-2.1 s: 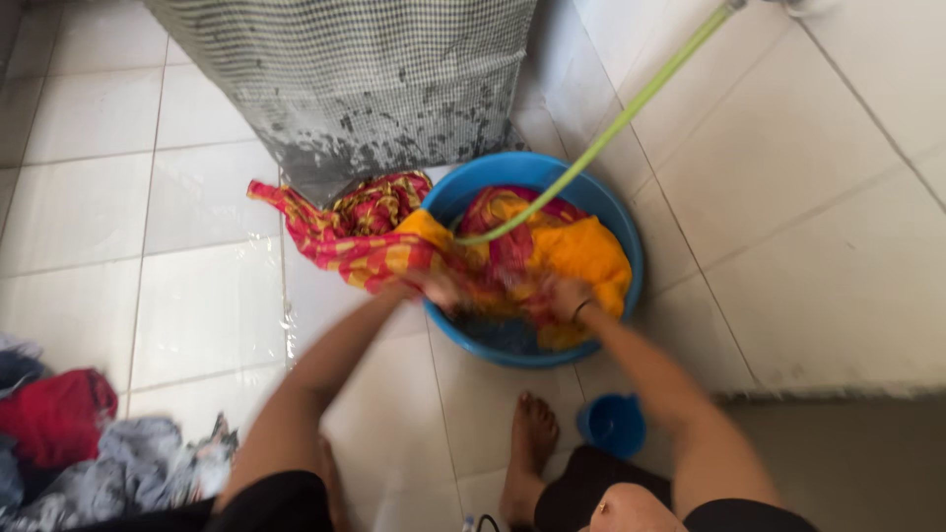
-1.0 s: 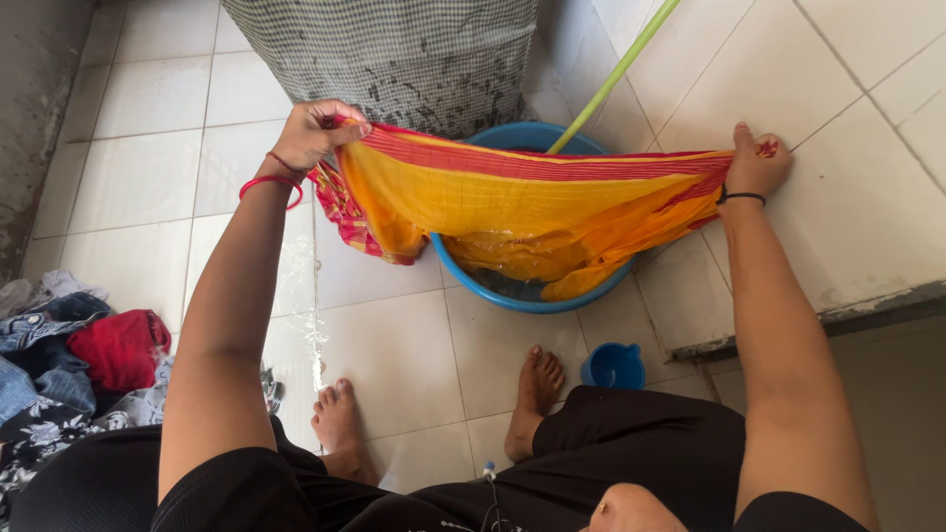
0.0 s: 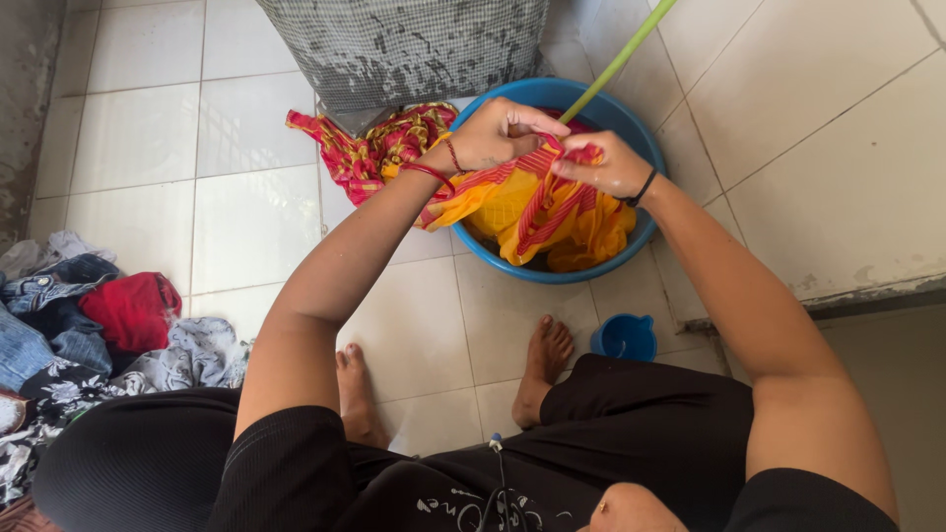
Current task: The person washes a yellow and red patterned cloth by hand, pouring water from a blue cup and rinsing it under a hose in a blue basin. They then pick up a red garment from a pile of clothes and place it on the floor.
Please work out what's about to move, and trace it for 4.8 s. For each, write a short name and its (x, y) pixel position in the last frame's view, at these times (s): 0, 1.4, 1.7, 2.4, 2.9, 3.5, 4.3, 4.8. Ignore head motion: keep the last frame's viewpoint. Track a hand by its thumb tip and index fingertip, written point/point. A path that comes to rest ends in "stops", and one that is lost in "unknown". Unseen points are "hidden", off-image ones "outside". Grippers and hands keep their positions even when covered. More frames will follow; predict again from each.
yellow and red patterned cloth: (510, 199) (574, 142) (519, 190) (533, 182) (527, 177) (527, 196) (572, 171) (581, 157)
left hand: (535, 141)/(563, 132) (386, 95)/(388, 104) (504, 179)/(507, 141) (517, 212)/(510, 198) (508, 212)/(505, 206) (551, 75)/(546, 69) (502, 140)/(498, 133) (433, 71)/(429, 60)
right hand: (556, 166)/(557, 164) (889, 44)/(869, 42) (613, 160)/(610, 161) (533, 220)/(538, 228) (550, 219)/(556, 231) (620, 107)/(643, 106) (722, 50)/(729, 50) (834, 23)/(833, 29)

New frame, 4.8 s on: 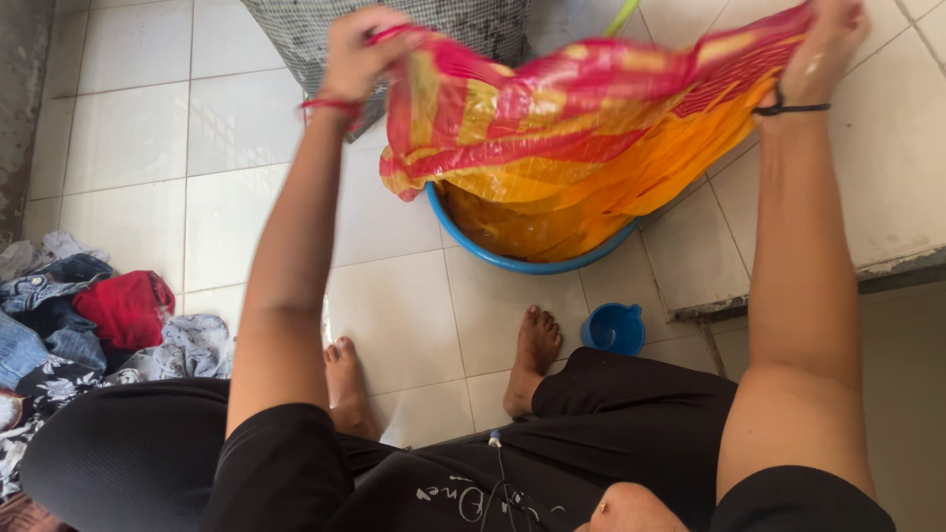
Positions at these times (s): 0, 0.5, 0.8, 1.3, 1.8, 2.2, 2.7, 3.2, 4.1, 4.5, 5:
yellow and red patterned cloth: (569, 133) (566, 182) (599, 151) (602, 144) (543, 170) (530, 179) (538, 182) (548, 167) (551, 171) (553, 168) (566, 173)
left hand: (421, 49)/(418, 39) (649, 78)/(654, 52) (528, 166)/(527, 53) (549, 189)/(525, 167) (559, 220)/(546, 210) (499, 244)/(507, 194) (530, 233)/(519, 208) (529, 223)/(521, 214) (539, 233)/(525, 195) (520, 230)/(515, 187) (552, 242)/(524, 161)
right hand: outside (640, 81)/(647, 55) (749, 23)/(752, 22) outside (680, 92)/(673, 101) (605, 190)/(599, 183) (551, 209)/(557, 216) (550, 202)/(554, 200) (565, 185)/(572, 200) (561, 193)/(567, 189) (654, 79)/(635, 105)

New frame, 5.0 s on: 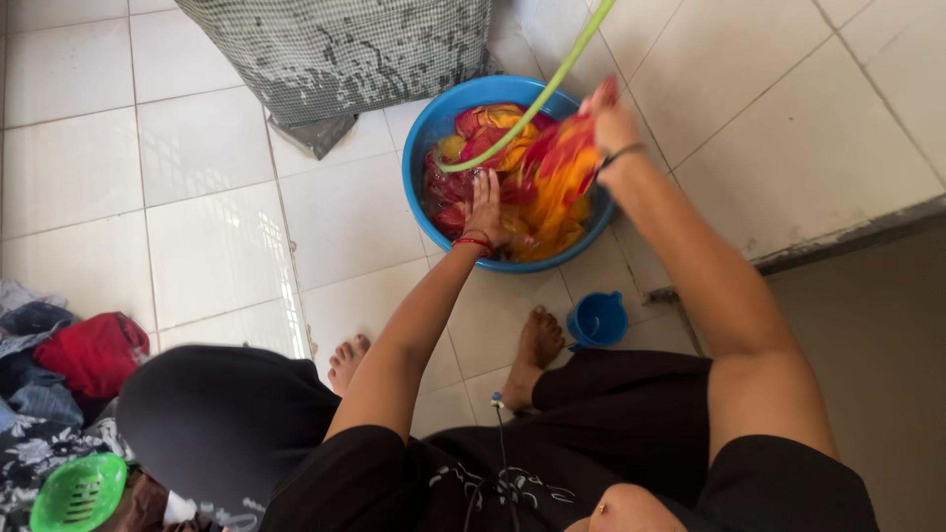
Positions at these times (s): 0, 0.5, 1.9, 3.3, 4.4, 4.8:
yellow and red patterned cloth: (532, 177) (545, 145) (672, 134) (490, 182) (549, 142) (596, 116)
left hand: (528, 245)/(490, 171) (570, 248)/(499, 193) (526, 117)/(531, 97) (497, 251)/(499, 191) (519, 185)/(463, 178) (420, 84)/(417, 67)
right hand: (602, 82)/(587, 107) outside outside (541, 160)/(542, 158) outside outside

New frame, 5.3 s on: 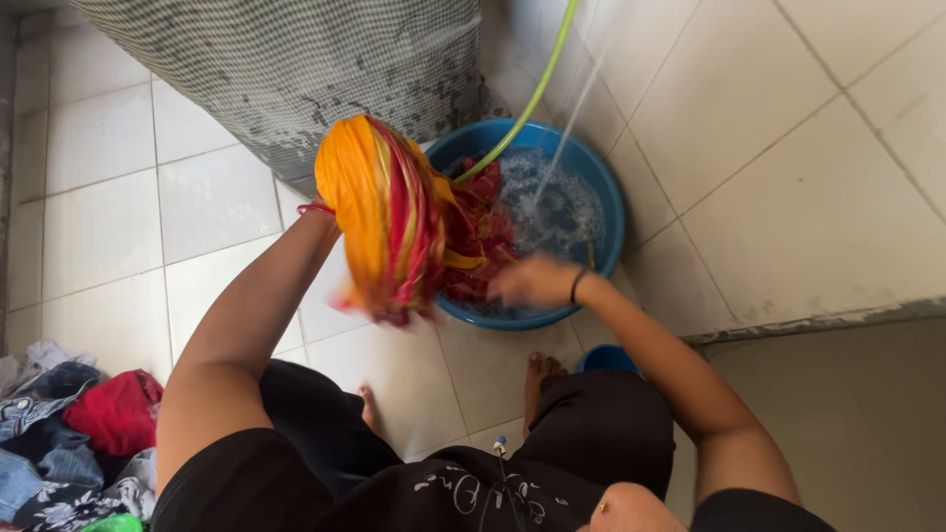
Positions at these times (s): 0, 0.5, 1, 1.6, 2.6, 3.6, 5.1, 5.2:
yellow and red patterned cloth: (392, 214) (333, 215) (296, 177) (315, 186) (330, 206) (321, 216) (368, 209) (351, 206)
green hose: (535, 100) (535, 100) (530, 89) (553, 117) (562, 129) (564, 135) (573, 103) (570, 104)
left hand: (354, 133)/(378, 120) (263, 123)/(286, 100) (265, 126)/(292, 107) (305, 106)/(330, 90) (327, 104)/(348, 93) (348, 105)/(368, 98) (375, 107)/(391, 103) (361, 102)/(379, 98)
right hand: (509, 302)/(494, 296) (539, 257)/(533, 249) (500, 105)/(551, 99) (630, 22)/(612, 18) (617, 25)/(607, 17) (620, 24)/(628, 0) outside outside

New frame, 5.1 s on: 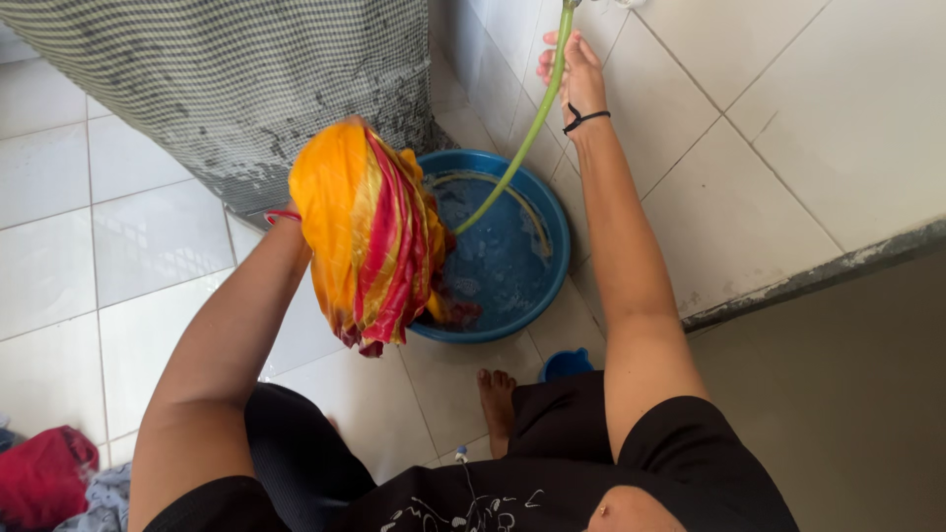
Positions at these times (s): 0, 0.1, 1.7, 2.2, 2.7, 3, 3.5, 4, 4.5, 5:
yellow and red patterned cloth: (370, 233) (358, 231) (628, 197) (731, 107) (666, 51) (652, 20) (609, 50) (591, 157) hidden hidden
green hose: (529, 136) (526, 137) (505, 175) stops
left hand: (355, 143)/(368, 138) (342, 138)/(358, 134) (710, 145)/(735, 155) unknown
right hand: (578, 34)/(550, 41) (572, 38)/(558, 34) (509, 261)/(611, 254) (716, 58)/outside outside outside outside (361, 258)/(313, 213) (139, 394)/(77, 376) (229, 449)/(208, 443)

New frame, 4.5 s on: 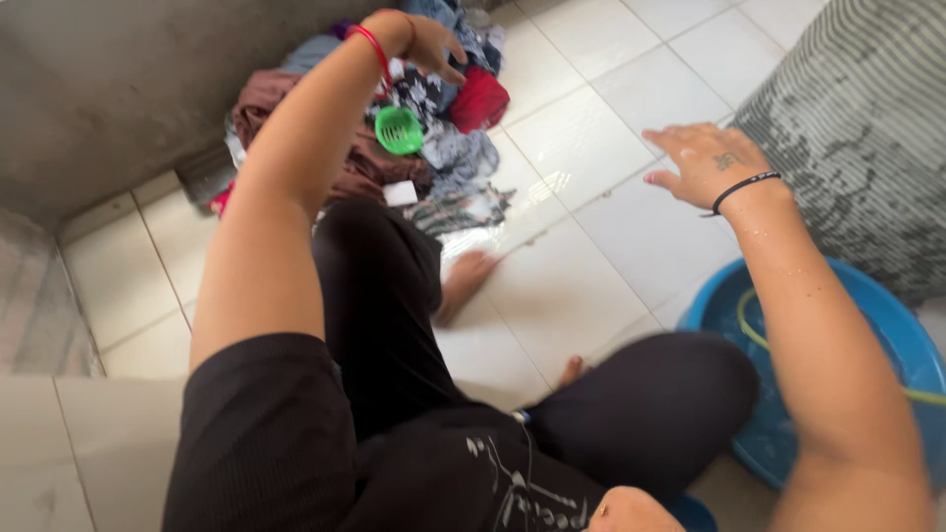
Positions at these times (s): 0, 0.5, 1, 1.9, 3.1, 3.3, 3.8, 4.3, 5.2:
red garment: (477, 100) (477, 100) (470, 78) (638, 254) (582, 232) (585, 206) (571, 214) stops
small black cloth: hidden hidden hidden (613, 293) (607, 284) (607, 284) (547, 261) (413, 215) (413, 215)
left hand: (460, 86)/(459, 58) (475, 114)/(464, 114) (488, 120)/(480, 111) (620, 254)/(630, 245) (516, 198)/(521, 195) (506, 200)/(511, 198) (496, 216)/(500, 219) (432, 155)/(426, 148) (192, 178)/(196, 181)
right hand: (645, 176)/(648, 131) (515, 230)/(513, 212) (478, 242)/(488, 215) (679, 279)/(689, 275) (663, 230)/(664, 225) (664, 225)/(672, 214) (533, 268)/(546, 261) (499, 237)/(496, 231) (458, 250)/(456, 245)

